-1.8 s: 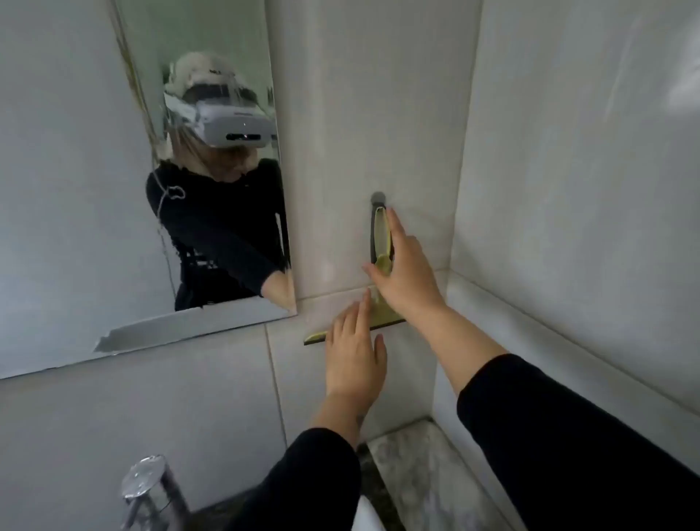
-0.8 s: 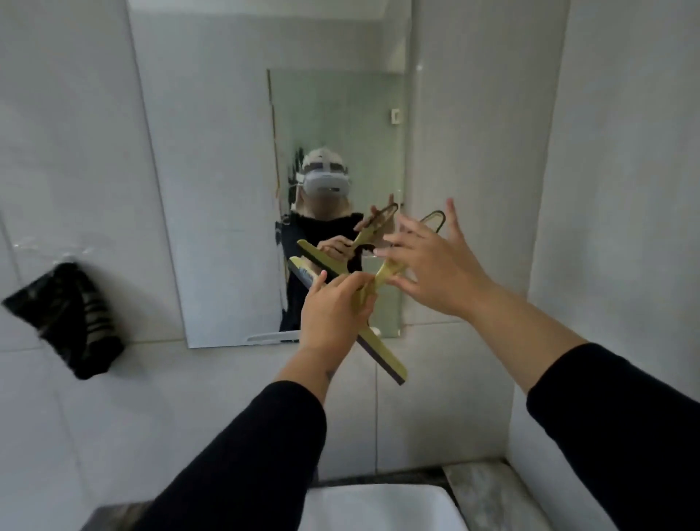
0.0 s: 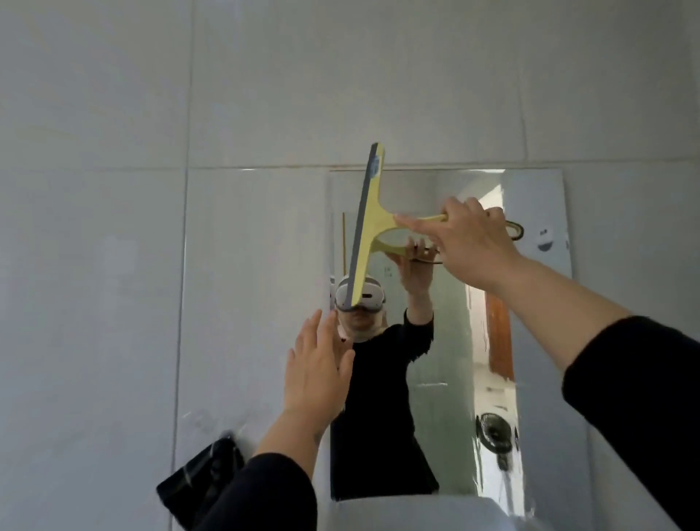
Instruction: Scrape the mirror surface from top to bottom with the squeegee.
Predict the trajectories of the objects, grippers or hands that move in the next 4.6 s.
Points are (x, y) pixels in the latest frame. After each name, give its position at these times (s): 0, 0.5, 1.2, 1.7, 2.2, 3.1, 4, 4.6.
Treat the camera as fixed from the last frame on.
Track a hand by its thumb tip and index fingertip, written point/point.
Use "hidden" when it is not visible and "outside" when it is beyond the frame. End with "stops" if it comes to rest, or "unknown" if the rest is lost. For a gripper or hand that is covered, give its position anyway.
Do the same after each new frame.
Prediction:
yellow-green squeegee: (388, 222) (355, 194) (416, 195) (456, 200) (510, 192) (557, 228) (502, 275) (451, 286)
left hand: (348, 344)/(330, 306) (377, 336)/(326, 290) (380, 335)/(326, 291) (437, 346)/(389, 293) (474, 342)/(431, 286) (489, 352)/(451, 295) (406, 383)/(346, 331) (376, 386)/(318, 340)
right hand: (438, 225)/(394, 203) (379, 185)/(350, 173) (443, 193)/(414, 177) (488, 199)/(454, 181) (535, 196)/(505, 177) (582, 239)/(573, 205) (492, 287)/(499, 277) (446, 293)/(463, 274)

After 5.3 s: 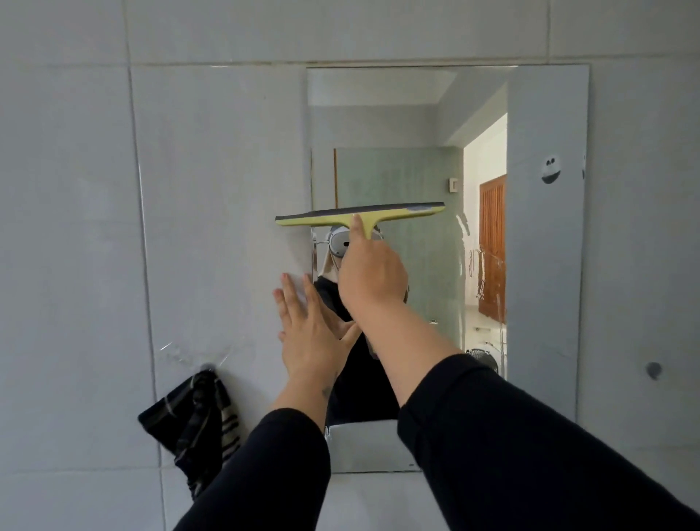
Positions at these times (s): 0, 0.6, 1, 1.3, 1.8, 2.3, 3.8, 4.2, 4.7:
yellow-green squeegee: (361, 226) (374, 239) (426, 267) (434, 268) (453, 273) (511, 282) (535, 367) (478, 379) (425, 378)
left hand: (354, 319)/(301, 273) (363, 342)/(291, 308) (375, 354)/(299, 315) (417, 365)/(349, 312) (423, 373)/(362, 316) (457, 365)/(418, 295) (402, 386)/(368, 309) (395, 384)/(364, 310) (348, 400)/(313, 325)
right hand: (362, 246)/(365, 204) (393, 261)/(362, 222) (450, 285)/(407, 255) (463, 286)/(413, 257) (485, 289)/(434, 262) (546, 302)/(492, 273) (544, 389)/(544, 349) (478, 412)/(485, 364) (421, 407)/(434, 363)

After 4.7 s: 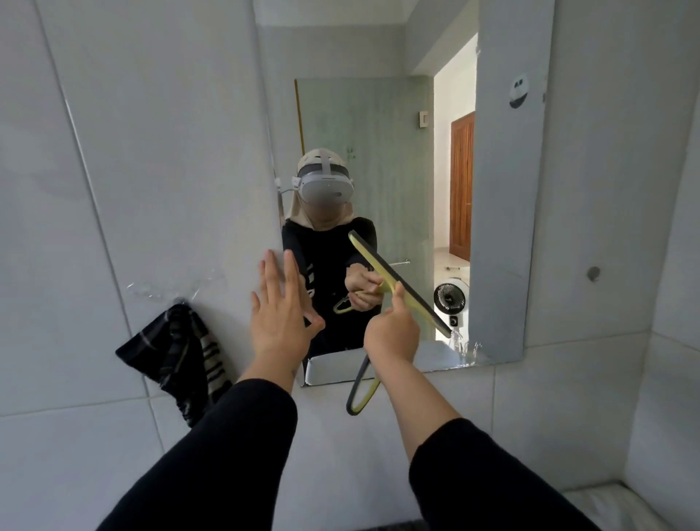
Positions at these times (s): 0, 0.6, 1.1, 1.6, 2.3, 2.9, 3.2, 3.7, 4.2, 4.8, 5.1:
yellow-green squeegee: (394, 293) (337, 318) (335, 327) (338, 340) (347, 354) (400, 354) (406, 347) (502, 341) (511, 337) (616, 346) (597, 361)
left hand: (323, 320)/(283, 251) (316, 351)/(265, 283) (297, 342)/(259, 296) (305, 315)/(276, 262) (310, 326)/(284, 263) (333, 324)/(325, 263) (348, 333)/(343, 264) (416, 328)/(422, 261) (427, 330)/(436, 263) (431, 324)/(438, 261) (516, 324)/(496, 273)
right hand: (391, 319)/(402, 281) (336, 338)/(337, 292) (347, 357)/(337, 301) (353, 370)/(330, 321) (368, 361)/(330, 340) (415, 355)/(377, 339) (419, 352)/(379, 341) (513, 338)/(465, 331) (513, 333)/(468, 333) (624, 345)/(562, 333) (591, 360)/(579, 333)

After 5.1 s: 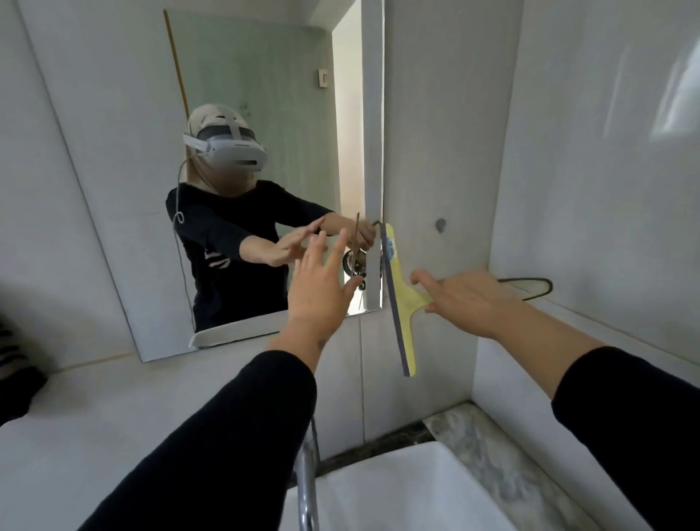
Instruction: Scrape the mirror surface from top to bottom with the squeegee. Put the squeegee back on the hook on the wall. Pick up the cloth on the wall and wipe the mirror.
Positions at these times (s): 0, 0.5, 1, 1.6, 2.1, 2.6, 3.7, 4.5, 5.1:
yellow-green squeegee: (416, 298) (431, 303) (455, 288) (460, 286) (454, 293) (453, 287) hidden hidden hidden
black striped cloth: (15, 374) (15, 374) (15, 374) (15, 374) (15, 374) (15, 374) outside (95, 11) outside
left hand: (360, 272)/(341, 223) (382, 258)/(358, 242) (404, 281)/(389, 270) (407, 330)/(416, 305) (404, 335)/(403, 312) (259, 317)/(267, 310) outside (46, 31)/outside (81, 72)/outside
right hand: (421, 299)/(415, 277) (454, 292)/(432, 280) (462, 225)/(487, 216) (431, 232)/(444, 206) (430, 253)/(441, 223) (310, 270)/(298, 258) outside (133, 8)/outside outside

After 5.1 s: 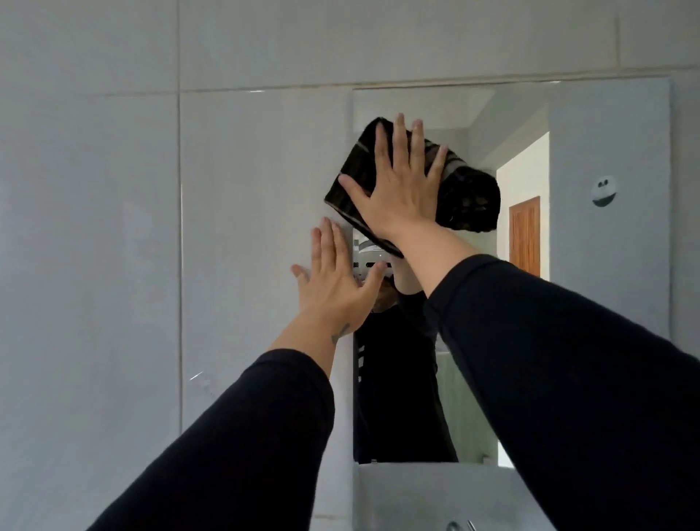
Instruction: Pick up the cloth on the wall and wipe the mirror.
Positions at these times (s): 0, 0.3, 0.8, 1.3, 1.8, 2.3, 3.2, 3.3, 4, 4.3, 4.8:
black striped cloth: (413, 186) (396, 143) (474, 145) (596, 143) (663, 166) (573, 219) (412, 284) (419, 289) (577, 306) (659, 328) (622, 378)
left hand: (383, 261)/(335, 221) (381, 270)/(335, 224) (405, 252)/(355, 209) (475, 277)/(419, 212) (474, 278)/(417, 213) (434, 285)/(389, 228) (375, 357)/(319, 300) (375, 356)/(319, 299) (456, 379)/(410, 315) (463, 386)/(410, 316) (450, 381)/(410, 317)
right hand: (345, 175)/(385, 123) (340, 126)/(349, 82) (414, 126)/(423, 85) (533, 121)/(547, 80) (622, 137)/(647, 106) (521, 189)/(544, 156) (350, 286)/(353, 241) (356, 292)/(357, 247) (499, 292)/(508, 247) (594, 297)/(620, 258) (560, 340)/(587, 309)

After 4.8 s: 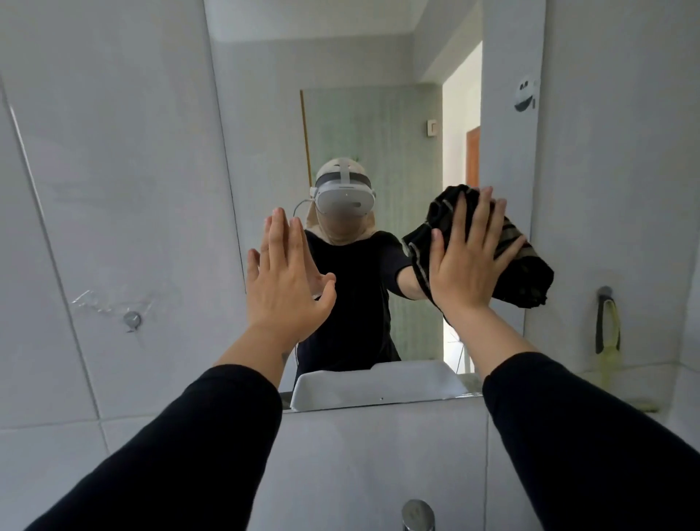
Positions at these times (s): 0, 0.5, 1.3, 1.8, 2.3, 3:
black striped cloth: (477, 252) (339, 250) (404, 305) (510, 344) (441, 367) (283, 380)
left hand: (334, 274)/(292, 216) (250, 312)/(207, 257) (291, 354)/(240, 292) (305, 355)/(243, 291) (291, 357)/(240, 292) (215, 381)/(223, 374)
right hand: (437, 228)/(464, 197) (280, 256)/(287, 211) (351, 315)/(349, 275) (478, 329)/(502, 295) (402, 354)/(422, 323) (241, 397)/(231, 360)

